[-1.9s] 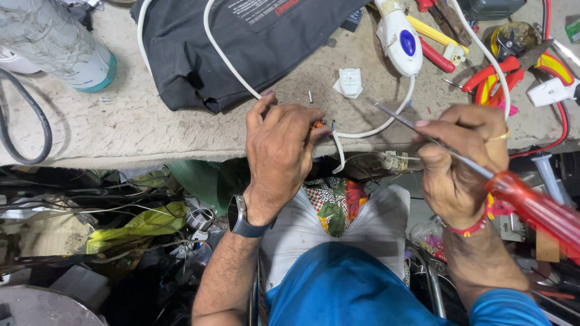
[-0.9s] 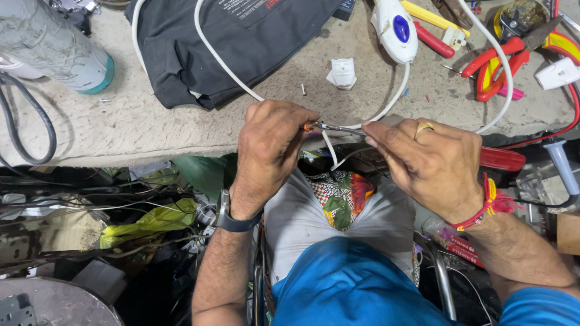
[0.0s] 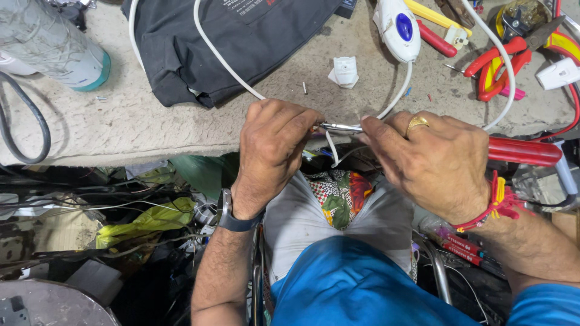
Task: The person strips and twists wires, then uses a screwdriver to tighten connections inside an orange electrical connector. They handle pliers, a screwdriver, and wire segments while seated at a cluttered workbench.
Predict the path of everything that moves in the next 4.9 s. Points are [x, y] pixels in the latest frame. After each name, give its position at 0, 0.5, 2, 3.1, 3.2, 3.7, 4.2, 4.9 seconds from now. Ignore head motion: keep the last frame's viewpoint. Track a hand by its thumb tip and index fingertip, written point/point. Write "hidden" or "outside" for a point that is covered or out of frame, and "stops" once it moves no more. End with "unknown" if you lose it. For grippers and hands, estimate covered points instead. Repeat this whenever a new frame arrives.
red-handled screwdriver: [455, 142] [459, 133] [435, 128] [474, 124] [471, 122] [470, 121] outside [420, 212]
white power cord: [335, 158] [338, 160] [335, 155] [342, 168] [341, 168] [340, 172] [337, 168] [334, 163]
left hand: [311, 129]/[319, 117] [309, 137]/[315, 121] [306, 137]/[311, 121] [314, 137]/[330, 120] [316, 139]/[329, 122] [309, 143]/[325, 127] [301, 133]/[320, 112] [315, 137]/[328, 122]
right hand: [371, 144]/[365, 121] [358, 135]/[379, 133] [325, 129]/[340, 132] [366, 144]/[348, 124] [358, 143]/[347, 125] [358, 140]/[342, 123] [463, 165]/[455, 139] [404, 243]/[424, 206]

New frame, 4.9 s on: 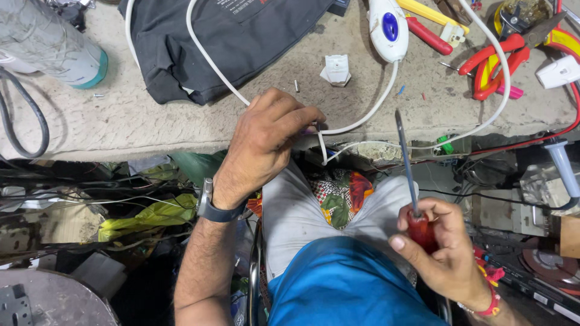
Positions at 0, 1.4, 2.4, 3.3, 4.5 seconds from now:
red-handled screwdriver: [415, 210] [403, 190] [441, 162] [432, 127] [450, 103]
white power cord: [324, 157] [325, 163] [325, 164] [329, 166] [329, 171]
left hand: [307, 130]/[319, 116] [310, 138]/[322, 122] [300, 137]/[319, 120] [301, 138]/[315, 117] [289, 126]/[314, 98]
right hand: [398, 241]/[418, 204] [419, 216]/[412, 184] [463, 179]/[445, 156] [433, 133]/[437, 124] [418, 112]/[429, 109]

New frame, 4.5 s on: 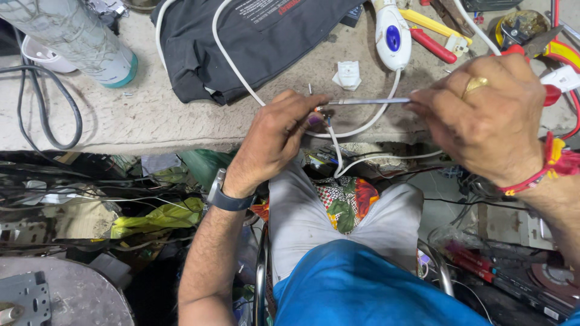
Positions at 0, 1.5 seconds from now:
red-handled screwdriver: [453, 99] [573, 102]
orange electrical connector: [321, 114] [308, 110]
left hand: [302, 123]/[327, 96] [300, 98]/[306, 69]
right hand: [424, 110]/[434, 106] [322, 99]/[320, 94]

